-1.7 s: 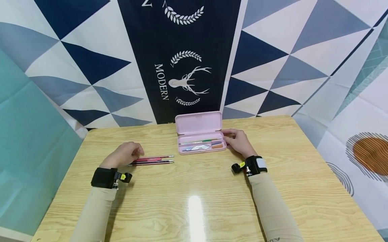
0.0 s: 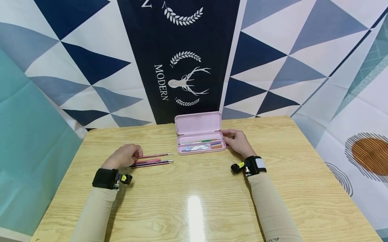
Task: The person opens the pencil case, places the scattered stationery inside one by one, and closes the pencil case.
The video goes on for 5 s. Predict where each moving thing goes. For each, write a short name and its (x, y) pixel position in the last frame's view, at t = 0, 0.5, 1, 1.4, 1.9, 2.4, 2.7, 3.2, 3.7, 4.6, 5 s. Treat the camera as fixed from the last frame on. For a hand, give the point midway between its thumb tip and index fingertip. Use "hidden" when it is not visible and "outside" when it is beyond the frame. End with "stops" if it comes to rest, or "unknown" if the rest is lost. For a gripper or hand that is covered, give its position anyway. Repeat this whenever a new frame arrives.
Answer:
red patterned pencil: (152, 156) (152, 154) (151, 151) (149, 148) (151, 146) (155, 144) (157, 143) (163, 141) (169, 141) (180, 139) (184, 139)
left hand: (144, 158) (144, 158) (144, 157) (143, 154) (145, 151) (147, 149) (150, 148) (156, 146) (161, 144) (171, 143) (176, 142)

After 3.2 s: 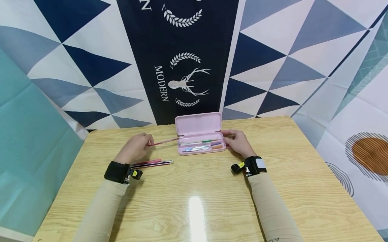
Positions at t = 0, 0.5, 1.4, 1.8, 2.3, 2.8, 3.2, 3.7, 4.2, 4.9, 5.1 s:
red patterned pencil: (163, 142) (169, 141) (180, 140) (184, 140) (189, 140) (193, 139) (197, 138) stops
left hand: (157, 147) (162, 145) (172, 143) (177, 143) (181, 142) (187, 143) (191, 142) stops

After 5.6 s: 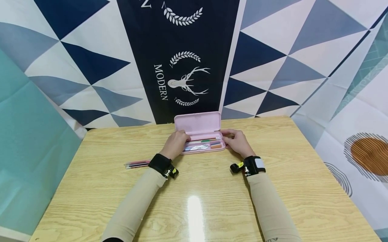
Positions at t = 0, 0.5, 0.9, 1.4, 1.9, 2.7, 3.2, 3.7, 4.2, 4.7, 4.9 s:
left hand: (193, 142) (194, 142) (192, 139) (193, 141) (188, 144) (171, 155) (161, 158) (147, 162) (138, 162) stops

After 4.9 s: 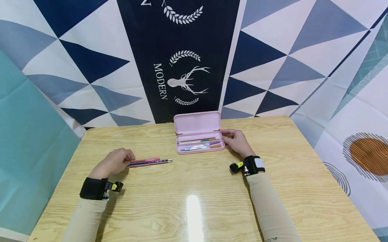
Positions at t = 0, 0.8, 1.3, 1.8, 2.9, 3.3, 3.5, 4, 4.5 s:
pink pen: (144, 160) (145, 159) (146, 159) (146, 157) (144, 150) (147, 149) (148, 149) (153, 147) (159, 144)
left hand: (138, 162) (140, 161) (139, 161) (139, 161) (137, 154) (140, 155) (140, 154) (143, 153) (149, 149)

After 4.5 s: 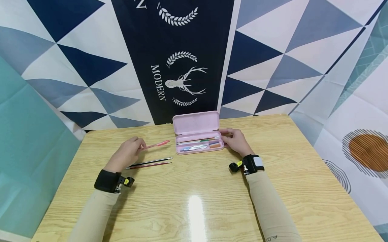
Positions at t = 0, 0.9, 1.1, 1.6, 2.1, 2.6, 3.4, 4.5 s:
pink pen: (155, 145) (168, 140) (173, 140) (180, 139) (184, 137) (192, 136) (197, 136) (199, 138)
left hand: (149, 150) (163, 143) (167, 142) (174, 141) (179, 140) (186, 141) (191, 140) (193, 139)

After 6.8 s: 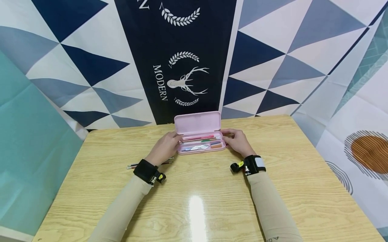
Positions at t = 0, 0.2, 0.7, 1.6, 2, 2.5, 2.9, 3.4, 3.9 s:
black pencil: (135, 165) (135, 165) (135, 165) (135, 165) (135, 165) (135, 165) (152, 162) stops
left hand: (187, 142) (184, 144) (177, 148) (156, 160) (148, 163) stops

